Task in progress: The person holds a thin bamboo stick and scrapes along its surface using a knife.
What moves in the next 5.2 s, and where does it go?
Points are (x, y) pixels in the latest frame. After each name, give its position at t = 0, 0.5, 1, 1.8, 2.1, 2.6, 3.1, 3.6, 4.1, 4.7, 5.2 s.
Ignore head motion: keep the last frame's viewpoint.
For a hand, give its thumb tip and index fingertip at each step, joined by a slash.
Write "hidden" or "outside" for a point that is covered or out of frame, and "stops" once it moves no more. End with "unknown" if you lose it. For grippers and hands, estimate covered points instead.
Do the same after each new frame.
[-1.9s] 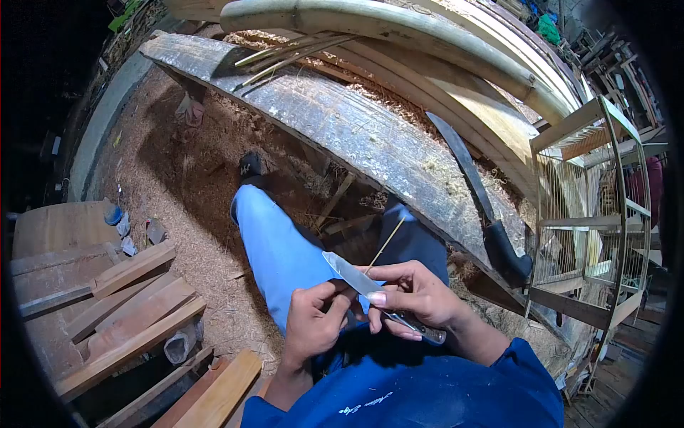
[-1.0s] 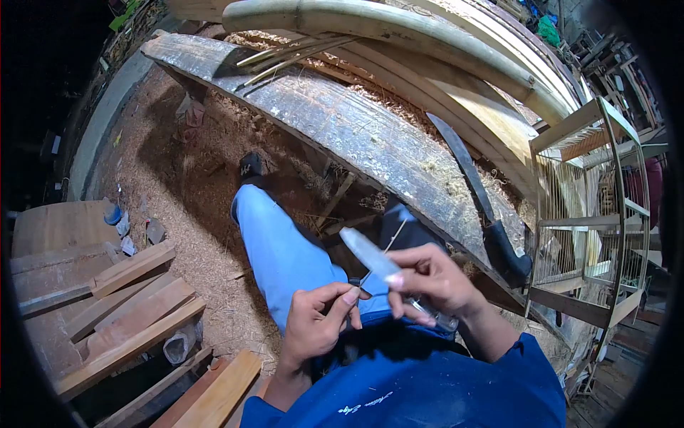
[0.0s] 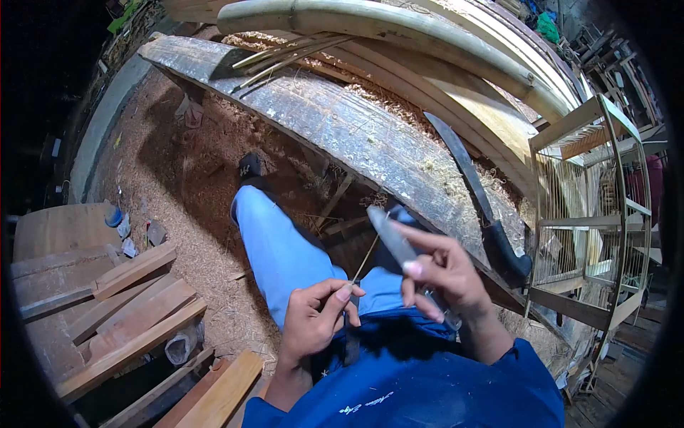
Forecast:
small steel knife: (408, 260) (378, 286) (372, 288) (368, 291) (371, 290) (369, 290) (374, 284) (368, 293) (386, 270) (416, 237) (367, 295)
thin bamboo stick: (357, 275) (364, 257) (361, 256) (355, 259) (356, 257) (356, 258) (345, 278) (353, 260) (352, 271) (349, 273) (354, 262)
left hand: (347, 289)/(362, 292) (344, 287)/(356, 285) (338, 289)/(349, 288) (339, 291)/(350, 285) (337, 291)/(347, 286) (336, 292)/(345, 286) (339, 295)/(348, 290) (338, 288)/(348, 286) (341, 287)/(349, 282) (341, 289)/(352, 286) (339, 288)/(346, 282)
right hand: (410, 267)/(388, 228) (381, 293)/(355, 264) (375, 294)/(351, 266) (368, 299)/(346, 267) (369, 295)/(348, 261) (367, 298)/(344, 270) (372, 291)/(347, 261) (369, 298)/(345, 265) (386, 276)/(362, 245) (415, 241)/(394, 209) (366, 301)/(340, 269)

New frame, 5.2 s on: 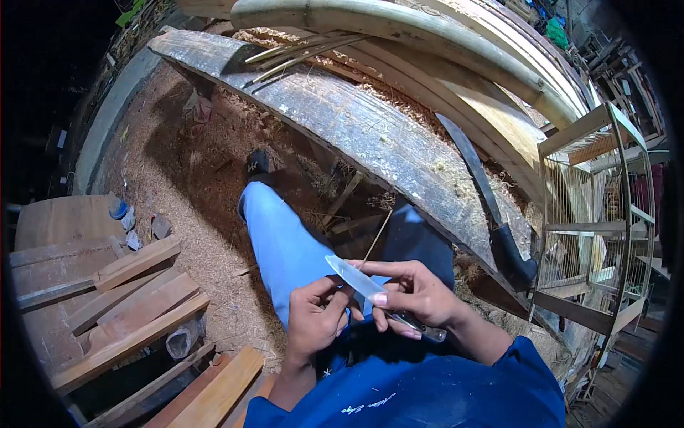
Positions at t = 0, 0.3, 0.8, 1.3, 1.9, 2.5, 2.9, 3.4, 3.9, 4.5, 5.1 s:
small steel knife: (377, 293) (381, 290) (397, 270) (402, 268) (452, 223) (396, 277) (386, 286) (383, 293) (388, 288) (399, 267) (389, 283)
thin bamboo stick: (364, 260) (370, 256) (360, 273) (363, 271) (359, 268) (363, 268) (371, 252) (367, 259) (370, 254) (362, 264) (372, 246)
right hand: (377, 299)/(351, 266) (381, 296)/(355, 265) (402, 269)/(377, 240) (403, 273)/(376, 242) (452, 225)/(430, 196) (398, 282)/(371, 256) (387, 290)/(362, 263) (384, 298)/(358, 271) (387, 294)/(362, 265) (401, 271)/(377, 237) (391, 289)/(365, 255)

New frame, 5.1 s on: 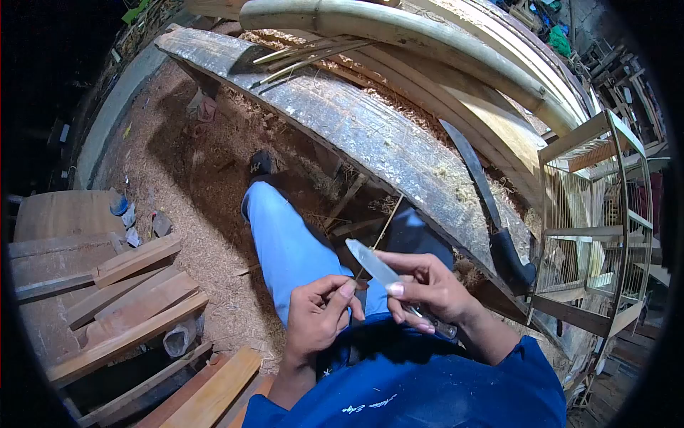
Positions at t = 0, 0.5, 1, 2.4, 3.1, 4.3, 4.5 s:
small steel knife: (392, 282) (398, 275) (387, 292) (388, 286) (391, 289) (431, 226) (430, 225)
thin bamboo stick: (375, 246) (364, 266) (369, 255) (371, 249) (371, 252) (374, 264) (370, 266)
right hand: (395, 288)/(369, 255) (399, 281)/(376, 247) (388, 297)/(362, 268) (390, 292)/(364, 260) (391, 295)/(365, 262) (409, 218)/(399, 219) (404, 216)/(398, 222)

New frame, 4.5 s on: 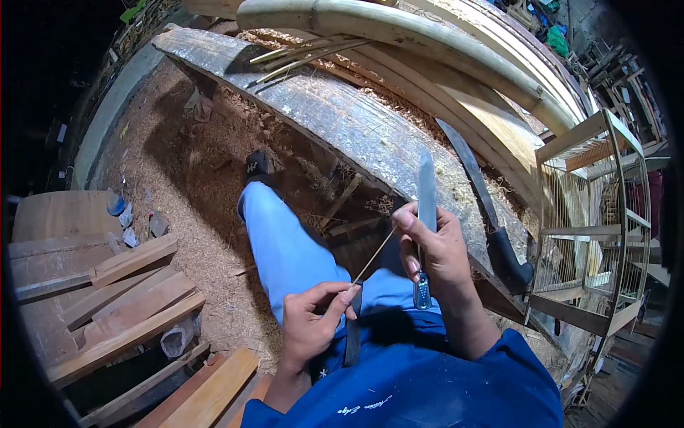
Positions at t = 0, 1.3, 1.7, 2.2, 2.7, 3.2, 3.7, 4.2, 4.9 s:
small steel knife: (426, 225) (311, 255) (293, 272) (295, 269) (296, 274) (296, 270) (294, 269) (309, 250) (291, 270)
thin bamboo stick: (367, 265) (286, 269) (283, 265) (286, 280) (288, 284) (288, 285) (288, 291) (288, 288) (282, 263)
left hand: (350, 292)/(354, 286) (286, 279)/(287, 277) (281, 281)/(284, 282) (284, 286)/(288, 287) (286, 288)/(291, 289) (287, 292)/(292, 293) (287, 298)/(292, 299) (287, 298)/(295, 299) (285, 280)/(285, 282)
right hand: (401, 215)/(395, 221) (316, 260)/(296, 246) (303, 279)/(291, 267) (301, 274)/(294, 263) (304, 279)/(296, 269) (306, 277)/(297, 266) (303, 276)/(298, 268) (285, 255)/(291, 259) (299, 276)/(298, 269)

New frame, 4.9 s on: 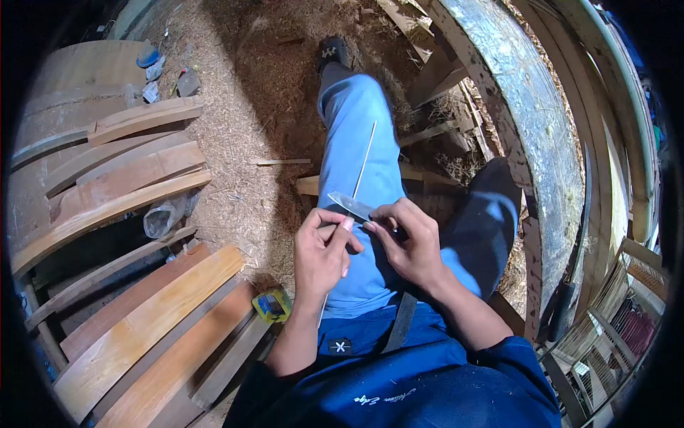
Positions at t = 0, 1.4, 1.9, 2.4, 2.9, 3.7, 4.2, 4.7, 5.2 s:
small steel knife: (367, 213) (382, 182) (369, 204) (365, 212) (367, 208) (382, 185) (373, 197) (370, 208) (373, 198)
thin bamboo stick: (354, 195) (347, 232) (360, 186) (358, 196) (359, 193) (343, 239) (357, 201) (357, 210) (344, 245)
left hand: (349, 219)/(346, 221) (331, 261)/(336, 259) (355, 206)/(353, 210) (354, 217)/(355, 221) (350, 219)/(352, 220) (329, 271)/(330, 271) (351, 225)/(351, 224) (347, 230)/(353, 231) (326, 286)/(330, 284)
right hand: (374, 226)/(378, 215) (382, 192)/(394, 194) (374, 215)/(385, 215) (373, 222)/(383, 221) (371, 217)/(384, 219) (383, 194)/(395, 195) (379, 207)/(390, 207) (374, 218)/(384, 219) (376, 207)/(391, 211)

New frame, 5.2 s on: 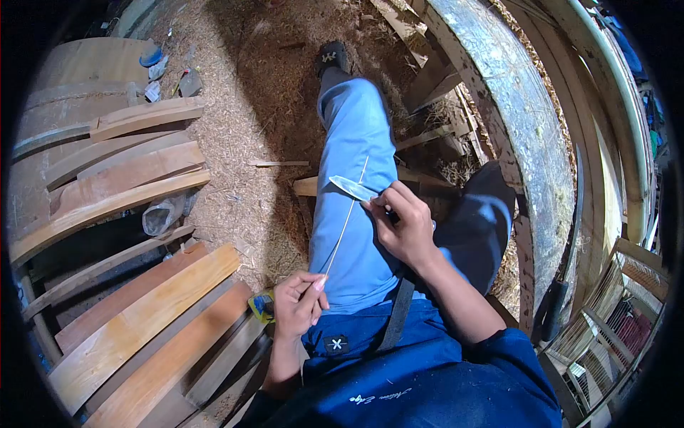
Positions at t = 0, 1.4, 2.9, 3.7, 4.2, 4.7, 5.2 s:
small steel knife: (368, 196) (361, 208) (362, 203) (374, 186) (360, 211) (373, 187) (371, 186)
thin bamboo stick: (339, 242) (354, 195) (344, 219) (332, 256) (358, 199) (344, 228) (327, 255)
left hand: (320, 281)/(325, 280) (344, 227)/(343, 222) (333, 251)/(334, 245) (310, 301)/(312, 297) (348, 221)/(351, 218) (326, 269)/(330, 261) (306, 297)/(308, 289)
right hand: (371, 205)/(384, 208) (365, 219)/(375, 219) (369, 210)/(381, 210) (374, 196)/(387, 199) (367, 225)/(376, 220) (374, 197)/(387, 198) (371, 195)/(383, 195)

